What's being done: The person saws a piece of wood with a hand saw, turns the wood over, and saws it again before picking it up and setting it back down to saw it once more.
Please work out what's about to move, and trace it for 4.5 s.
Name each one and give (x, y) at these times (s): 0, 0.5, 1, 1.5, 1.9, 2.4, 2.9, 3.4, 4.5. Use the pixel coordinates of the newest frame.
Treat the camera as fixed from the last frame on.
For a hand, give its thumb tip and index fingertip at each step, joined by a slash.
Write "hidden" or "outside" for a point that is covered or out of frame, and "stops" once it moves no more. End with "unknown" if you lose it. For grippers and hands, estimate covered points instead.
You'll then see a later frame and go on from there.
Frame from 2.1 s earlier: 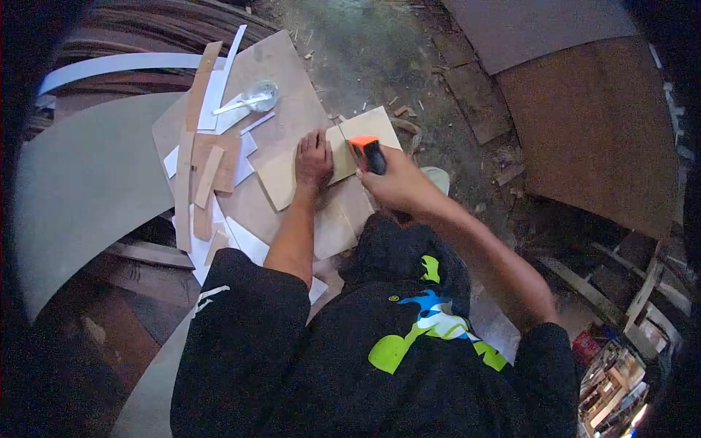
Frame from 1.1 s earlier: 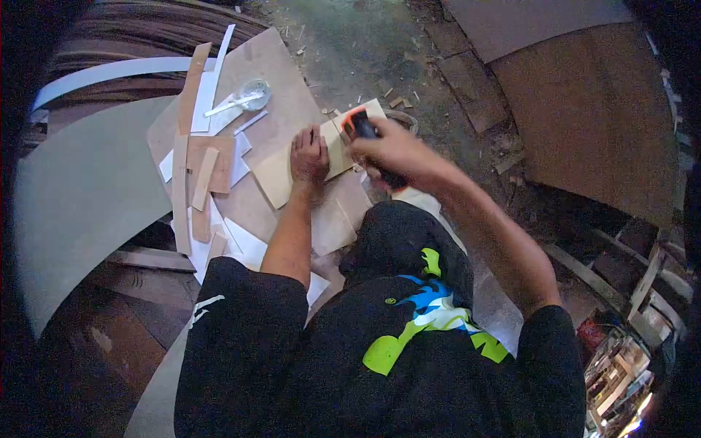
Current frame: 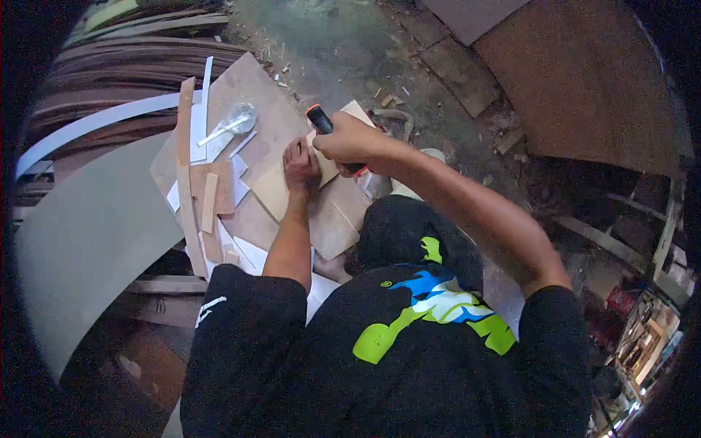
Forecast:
hand saw with orange and black handle: (320, 120) (315, 124) (320, 124) (333, 124) (335, 111) (335, 117) (324, 138) (311, 124) (335, 142)
large pale plywood board: (279, 182) (279, 181) (320, 157) stops
right hand: (314, 144)/(325, 149) (313, 148)/(320, 151) (314, 152)/(323, 155) (328, 149)/(333, 151) (334, 144)/(339, 143) (334, 147)/(342, 151) (318, 157)/(322, 157) (308, 148)/(315, 151) (335, 163)/(339, 166)

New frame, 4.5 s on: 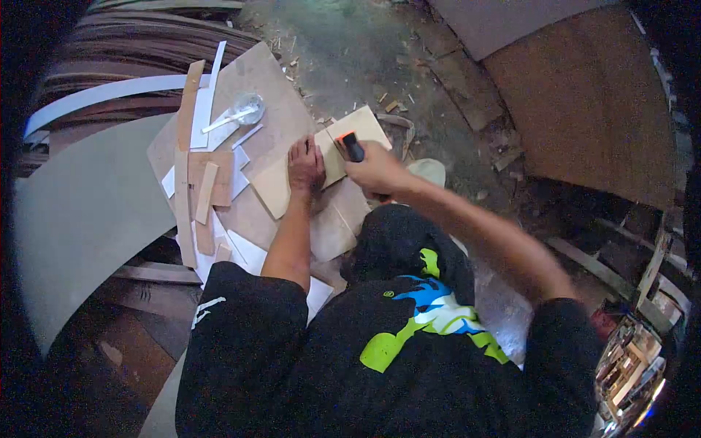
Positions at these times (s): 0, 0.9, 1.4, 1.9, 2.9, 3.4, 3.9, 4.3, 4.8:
hand saw with orange and black handle: (350, 148) (336, 149) (358, 152) (382, 153) (367, 118) (360, 136) (384, 115) (370, 131) (359, 142)
left hand: (318, 149)/(312, 134) (316, 147)/(309, 133) (319, 152)/(309, 136) (342, 179)/(327, 138) (349, 178)/(334, 137) (344, 171)/(332, 134) (350, 176)/(336, 133) stops
right hand: (349, 169)/(352, 172) (334, 163)/(337, 164) (350, 169)/(351, 167) (376, 183)/(373, 176) (361, 144)/(364, 146) (352, 152)/(358, 157) (380, 144)/(381, 146) (363, 153)/(365, 157) (353, 156)/(357, 159)

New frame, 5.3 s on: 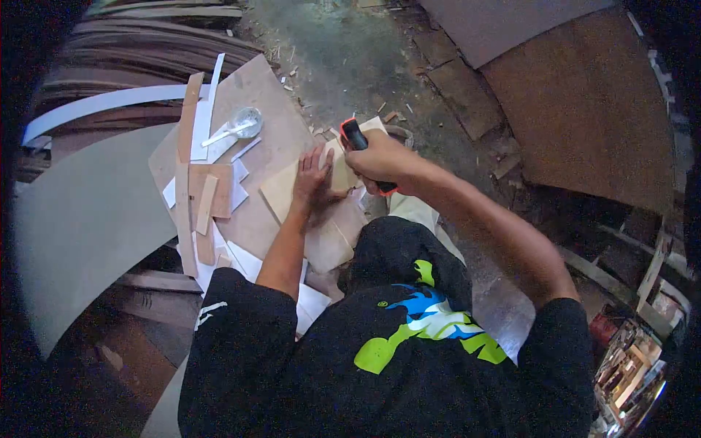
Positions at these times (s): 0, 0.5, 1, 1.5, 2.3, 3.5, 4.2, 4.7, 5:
hand saw with orange and black handle: (353, 136) (360, 132) (355, 142) (351, 131) (371, 133) (370, 153) (398, 168) (377, 143) (394, 138)
right hand: (346, 161)/(354, 164) (357, 161)/(362, 166) (350, 164)/(353, 165) (350, 155)/(351, 158) (369, 163)/(371, 165) (364, 176)/(368, 176) (392, 199)/(392, 190) (367, 172)/(374, 177) (386, 171)/(392, 169)

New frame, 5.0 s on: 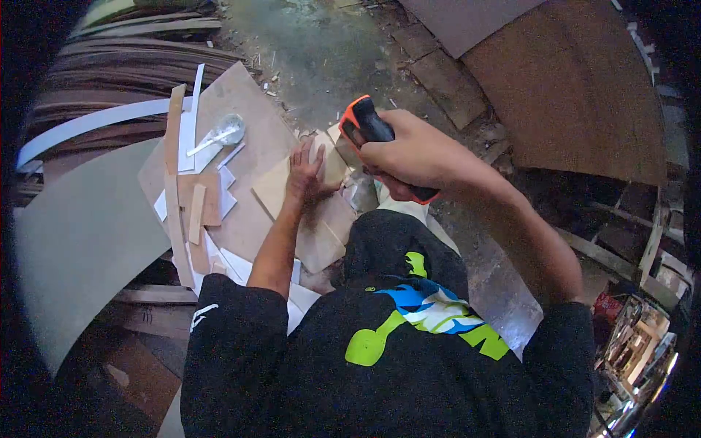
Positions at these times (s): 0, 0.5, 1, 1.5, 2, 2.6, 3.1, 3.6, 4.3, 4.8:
hand saw with orange and black handle: (365, 124) (358, 136) (343, 138) (341, 136) (346, 138) (348, 137) (341, 136) (343, 129) (343, 128) (351, 130)
right hand: (359, 157)/(365, 156) (352, 160)/(356, 161) (338, 158)/(341, 159) (337, 155)/(340, 156) (336, 150)/(343, 157) (342, 155)/(345, 158) (334, 150)/(339, 155) (339, 151)/(343, 152) stops

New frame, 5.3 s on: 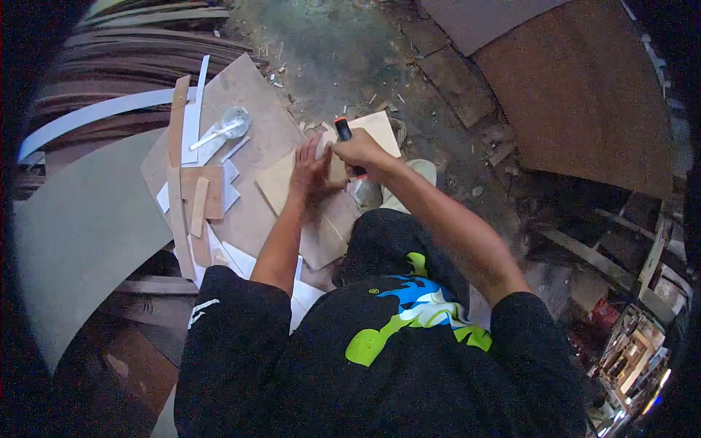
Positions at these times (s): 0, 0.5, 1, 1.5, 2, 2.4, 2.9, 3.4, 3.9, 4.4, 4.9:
hand saw with orange and black handle: (343, 130) (362, 130) (361, 131) (355, 138) (356, 133) (361, 144) (436, 153) (513, 200) (491, 187) (452, 103) (445, 119)
large pale plywood board: (334, 165) (335, 162) (336, 162) (333, 165) (308, 173) (306, 172) (307, 172) (275, 181) (273, 181) (273, 181) hidden
left hand: (343, 181)/(330, 140) (342, 184)/(330, 143) (343, 181)/(331, 141) (343, 180)/(331, 140) (343, 179)/(332, 140) (343, 183)/(331, 142) (345, 182)/(334, 143) (320, 180)/(297, 143) (384, 196)/(379, 195) (378, 199)/(378, 202) (368, 185)/(359, 193)
right hand: (333, 148)/(341, 153) (353, 151)/(357, 155) (350, 144)/(354, 151) (343, 148)/(352, 156) (346, 150)/(351, 153) (353, 159)/(354, 163) (435, 164)/(437, 166) (507, 200)/(508, 203) (486, 195)/(486, 198) (458, 108)/(454, 102) (454, 119)/(452, 117)

